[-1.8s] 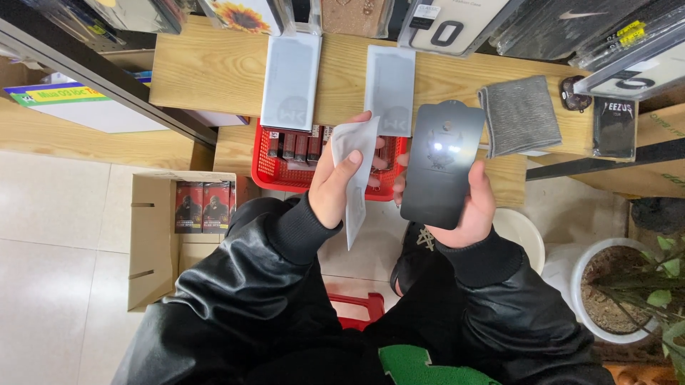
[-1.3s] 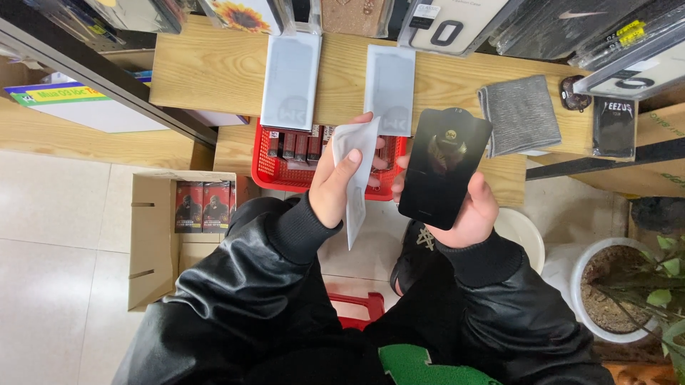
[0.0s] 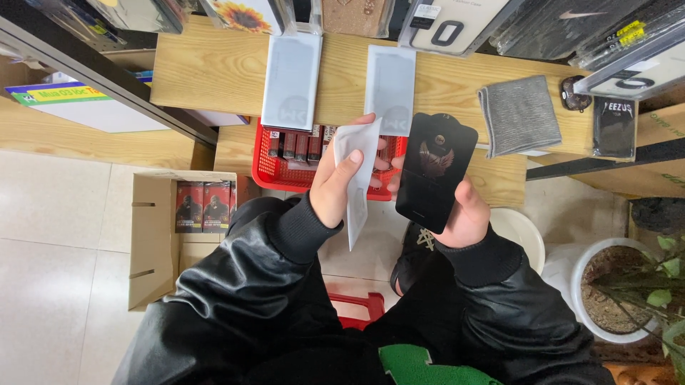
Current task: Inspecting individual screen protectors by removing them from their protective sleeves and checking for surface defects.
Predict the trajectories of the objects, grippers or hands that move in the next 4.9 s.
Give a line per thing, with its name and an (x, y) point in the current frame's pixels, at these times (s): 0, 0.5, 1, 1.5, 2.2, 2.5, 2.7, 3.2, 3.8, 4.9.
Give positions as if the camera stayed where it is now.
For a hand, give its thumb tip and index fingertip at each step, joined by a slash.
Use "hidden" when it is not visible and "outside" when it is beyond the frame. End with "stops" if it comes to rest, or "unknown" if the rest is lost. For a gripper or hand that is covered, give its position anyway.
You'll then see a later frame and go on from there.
black glass screen protector: (437, 173) (437, 172) (433, 175) (416, 174) (384, 163) (388, 181) (376, 189) (354, 186) (359, 193) (361, 193)
white protective sleeve: (358, 175) (358, 175) (358, 176) (357, 175) (361, 172) (361, 172) (351, 185) (353, 181) (361, 187) (362, 188)
left hand: (358, 154)/(371, 120) (360, 154)/(371, 119) (357, 153)/(369, 119) (357, 153)/(368, 118) (374, 167)/(368, 115) (376, 168)/(371, 117) (353, 146)/(371, 112) (320, 130)/(375, 116) (341, 133)/(390, 129) (346, 129)/(391, 138)
right hand: (464, 186)/(416, 155) (467, 185)/(416, 154) (461, 190)/(417, 151) (427, 193)/(405, 146) (379, 203)/(399, 144) (375, 210)/(392, 149) (379, 219)/(391, 155) (385, 231)/(392, 179) (367, 251)/(344, 207) (355, 266)/(330, 225)

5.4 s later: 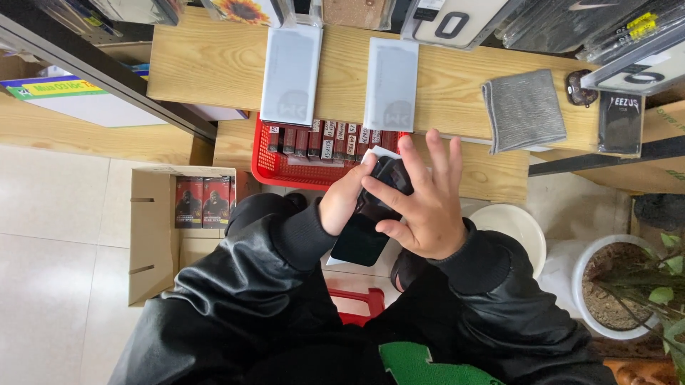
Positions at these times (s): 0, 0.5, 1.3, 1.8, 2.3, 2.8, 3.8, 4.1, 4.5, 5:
black glass screen protector: (375, 211) (376, 212) (384, 172) (391, 172) (383, 202) (384, 183) (383, 174) (385, 183) (466, 159) (456, 170)
white protective sleeve: (369, 205) (370, 205) (375, 166) (379, 169) (378, 194) (365, 194) (368, 168) (375, 172) (372, 171) (387, 174)
left hand: (373, 151)/(399, 162) (376, 158)/(408, 159) (376, 167)/(391, 131) (389, 172)/(398, 129) (381, 167)/(400, 142) (375, 150)/(401, 131) (370, 157)/(383, 125) (372, 156)/(388, 126) (376, 156)/(382, 158) (385, 170)/(398, 163)
right hand: (376, 227)/(361, 179) (393, 212)/(389, 155) (372, 213)/(408, 142) (373, 209)/(392, 140) (388, 202)/(402, 149) (402, 178)/(415, 144) (359, 214)/(402, 149) (370, 213)/(415, 139) (467, 187)/(481, 121) (456, 201)/(480, 132)

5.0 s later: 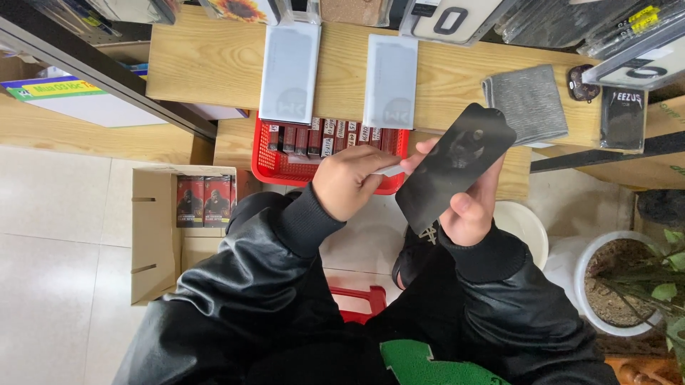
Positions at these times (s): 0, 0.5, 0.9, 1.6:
black glass screen protector: (455, 167) (476, 150) (471, 153) (470, 145)
white protective sleeve: (386, 171) (381, 186) (380, 174) (383, 176)
right hand: (455, 198)/(479, 128) (477, 175)/(501, 120) (476, 166)/(522, 110) (473, 149)/(520, 112)

